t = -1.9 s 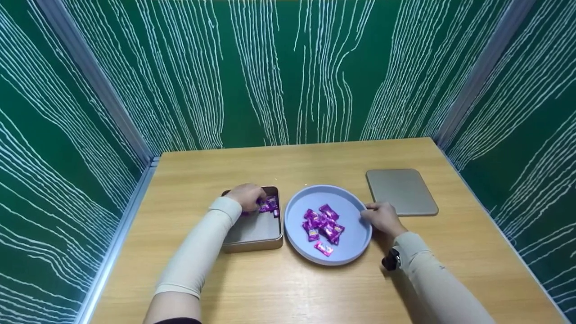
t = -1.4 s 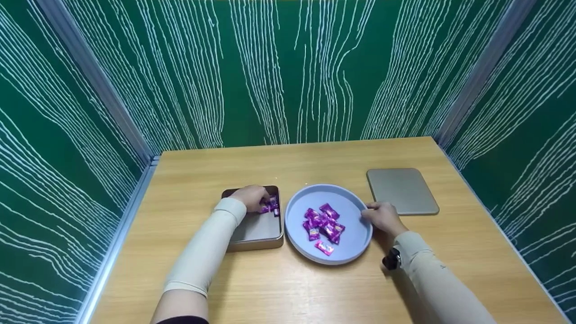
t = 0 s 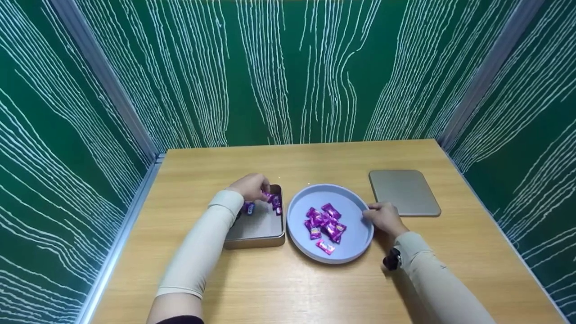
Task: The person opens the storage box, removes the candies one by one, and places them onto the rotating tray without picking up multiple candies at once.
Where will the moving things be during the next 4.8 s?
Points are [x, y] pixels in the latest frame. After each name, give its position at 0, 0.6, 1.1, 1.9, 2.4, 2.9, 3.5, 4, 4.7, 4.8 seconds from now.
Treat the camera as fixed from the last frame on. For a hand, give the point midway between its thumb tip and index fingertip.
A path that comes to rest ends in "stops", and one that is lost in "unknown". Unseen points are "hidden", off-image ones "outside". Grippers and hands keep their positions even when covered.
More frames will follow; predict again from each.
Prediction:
purple wrapped candy: [268, 196] [285, 194] [306, 204] [325, 218] hidden hidden hidden hidden hidden hidden
left hand: [280, 197] [299, 195] [319, 203] [339, 217] [336, 209] [304, 190] [288, 198] [289, 203] [283, 210] [281, 212]

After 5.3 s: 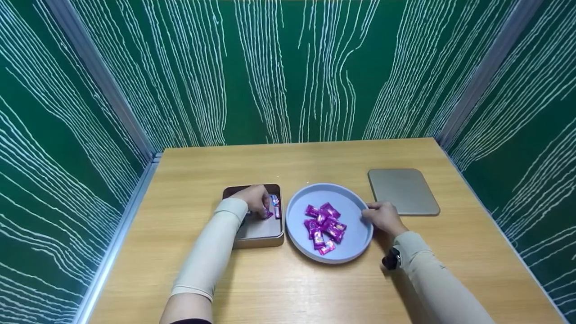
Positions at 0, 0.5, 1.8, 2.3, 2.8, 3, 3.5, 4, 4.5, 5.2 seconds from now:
purple wrapped candy: [268, 214] [265, 206] [318, 217] [321, 222] hidden hidden hidden hidden hidden hidden
purple wrapped candy: [277, 212] [277, 212] [277, 212] [277, 212] [277, 212] [277, 212] [277, 212] [277, 214] [276, 212] [272, 198]
left hand: [277, 213] [275, 202] [328, 216] [330, 219] [313, 198] [303, 195] [287, 205] [289, 210] [286, 210] [280, 196]

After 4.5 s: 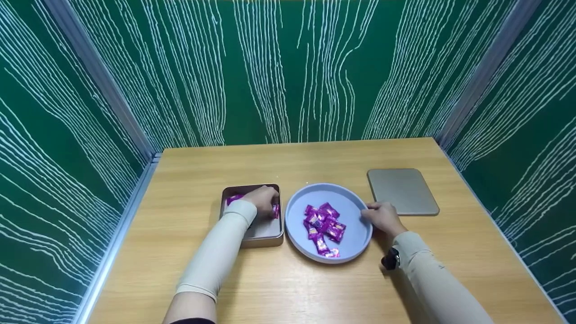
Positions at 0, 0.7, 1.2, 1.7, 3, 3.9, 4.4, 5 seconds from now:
purple wrapped candy: [275, 212] [271, 198] [275, 194] [300, 203] [317, 222] hidden hidden hidden
left hand: [285, 210] [279, 196] [289, 191] [312, 201] [324, 201] [288, 194] [282, 202] [281, 209]

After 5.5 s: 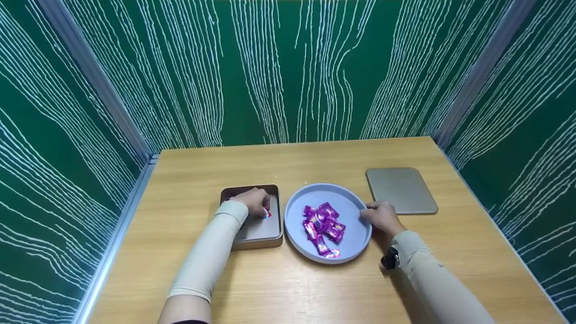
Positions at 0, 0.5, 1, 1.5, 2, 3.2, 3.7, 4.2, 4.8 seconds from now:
purple wrapped candy: [267, 212] [266, 206] [284, 197] [305, 209] [306, 220] [298, 225] stops
left hand: [277, 214] [275, 205] [296, 198] [315, 207] [317, 217] [284, 188] [254, 189] [233, 199] [232, 215]

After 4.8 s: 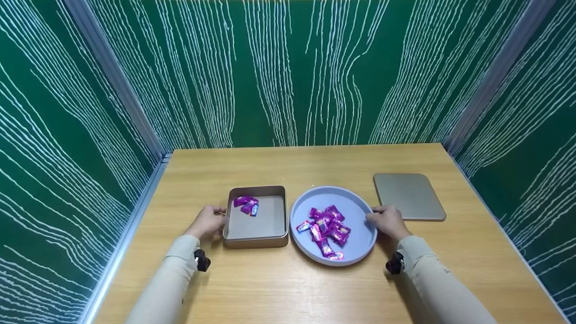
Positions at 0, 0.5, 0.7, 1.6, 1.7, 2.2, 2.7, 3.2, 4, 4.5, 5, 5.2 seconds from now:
purple wrapped candy: [254, 210] [254, 210] [254, 210] [254, 210] [254, 210] [254, 210] [254, 210] [254, 210] [254, 212] [255, 215] [255, 224] [256, 225]
right hand: [380, 213] [379, 212] [380, 205] [334, 179] [327, 178] [297, 183] [279, 190] [269, 201] [267, 213] [269, 217] [269, 223] [270, 225]

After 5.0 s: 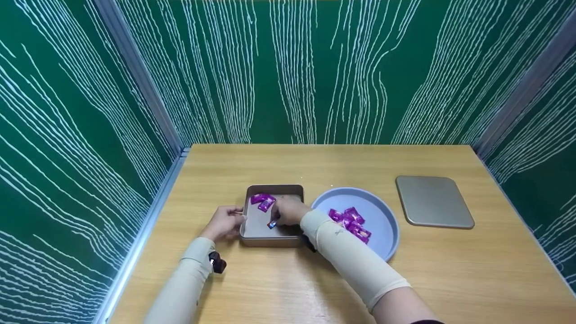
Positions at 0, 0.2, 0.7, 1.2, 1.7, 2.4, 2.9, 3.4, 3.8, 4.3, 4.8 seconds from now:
purple wrapped candy: [273, 223] [273, 225] [275, 217] [297, 203] [324, 201] [345, 211] stops
right hand: [286, 223] [287, 225] [289, 215] [309, 203] [337, 204] [358, 211] [354, 208] [326, 194] [301, 193] [285, 198] [280, 207]

